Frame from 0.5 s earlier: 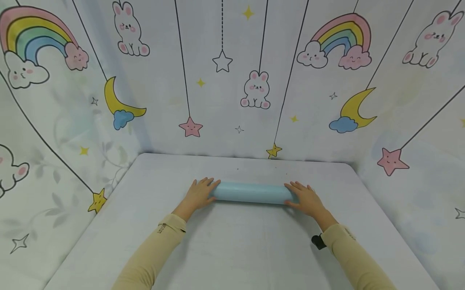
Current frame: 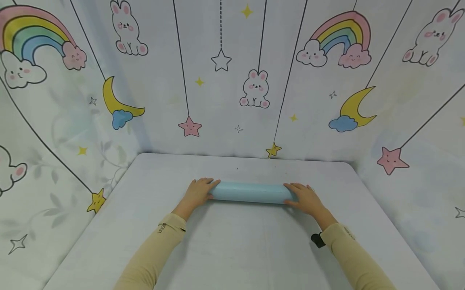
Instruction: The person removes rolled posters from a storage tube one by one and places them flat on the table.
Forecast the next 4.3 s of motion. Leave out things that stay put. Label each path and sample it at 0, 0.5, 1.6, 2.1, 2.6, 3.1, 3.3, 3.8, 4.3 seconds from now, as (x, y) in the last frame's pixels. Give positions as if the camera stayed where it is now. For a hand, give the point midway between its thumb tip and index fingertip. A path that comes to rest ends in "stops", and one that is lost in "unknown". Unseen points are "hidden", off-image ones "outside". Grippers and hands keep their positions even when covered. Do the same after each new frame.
light blue storage tube: (254, 193) (255, 193) (259, 199) (260, 202) (263, 206) (265, 209) stops
left hand: (218, 190) (219, 191) (223, 197) (224, 200) (226, 204) (228, 208) stops
right hand: (287, 194) (288, 194) (294, 200) (297, 204) unknown

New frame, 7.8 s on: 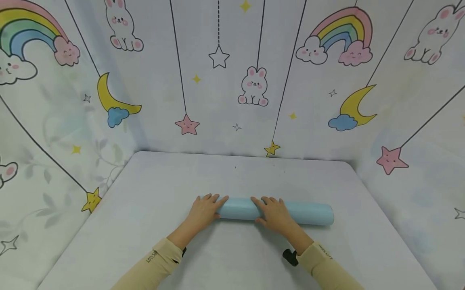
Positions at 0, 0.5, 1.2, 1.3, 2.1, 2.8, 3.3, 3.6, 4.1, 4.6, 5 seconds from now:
left hand: (225, 209) (225, 208) (223, 205) (222, 204) (196, 200) stops

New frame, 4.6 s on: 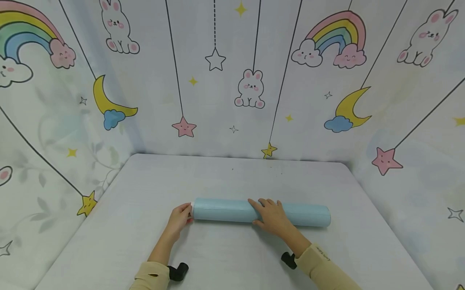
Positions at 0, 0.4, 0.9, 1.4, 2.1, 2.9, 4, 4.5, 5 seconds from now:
light blue storage tube: (262, 213) (263, 213) (265, 213) (267, 213) (269, 213) (281, 214) (293, 215) (298, 216) (299, 216)
white rolled poster: (193, 209) (193, 209) (193, 209) (191, 209) (190, 209) (196, 210) (201, 210) stops
left hand: (192, 206) (194, 206) (195, 206) (188, 204) (185, 206) (182, 206) (182, 207) (180, 207) (178, 206)

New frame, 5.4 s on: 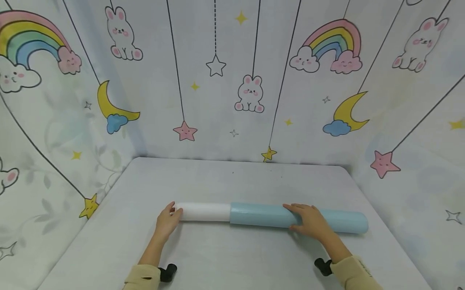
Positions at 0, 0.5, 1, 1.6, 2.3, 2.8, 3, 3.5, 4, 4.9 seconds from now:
light blue storage tube: (299, 218) (298, 218) (298, 218) (299, 218) (299, 218) (311, 221) (317, 221) (327, 220) (328, 207) (329, 195)
white rolled poster: (203, 212) (204, 212) (207, 212) (208, 212) (208, 214) (210, 216) stops
left hand: (177, 206) (202, 199) (223, 211) (219, 217) (217, 221) stops

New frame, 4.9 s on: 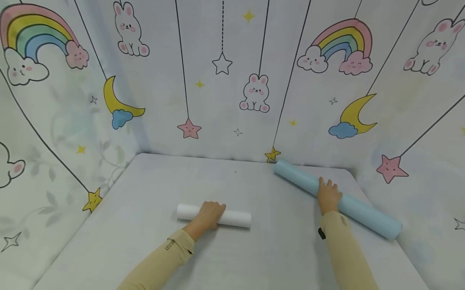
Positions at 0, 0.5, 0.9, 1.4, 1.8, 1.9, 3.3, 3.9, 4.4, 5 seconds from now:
white rolled poster: (214, 216) (214, 216) (214, 216) (212, 216) (211, 215) (211, 215) (239, 226) (245, 226) (243, 228) (241, 228)
left hand: (218, 221) (219, 221) (219, 221) (217, 221) (219, 218) (219, 217) (241, 219) (245, 217) (246, 209) (253, 222)
right hand: (323, 187) (323, 185) (324, 184) (310, 185) (295, 189) (292, 190) (244, 219) (241, 227) (238, 229) (234, 231)

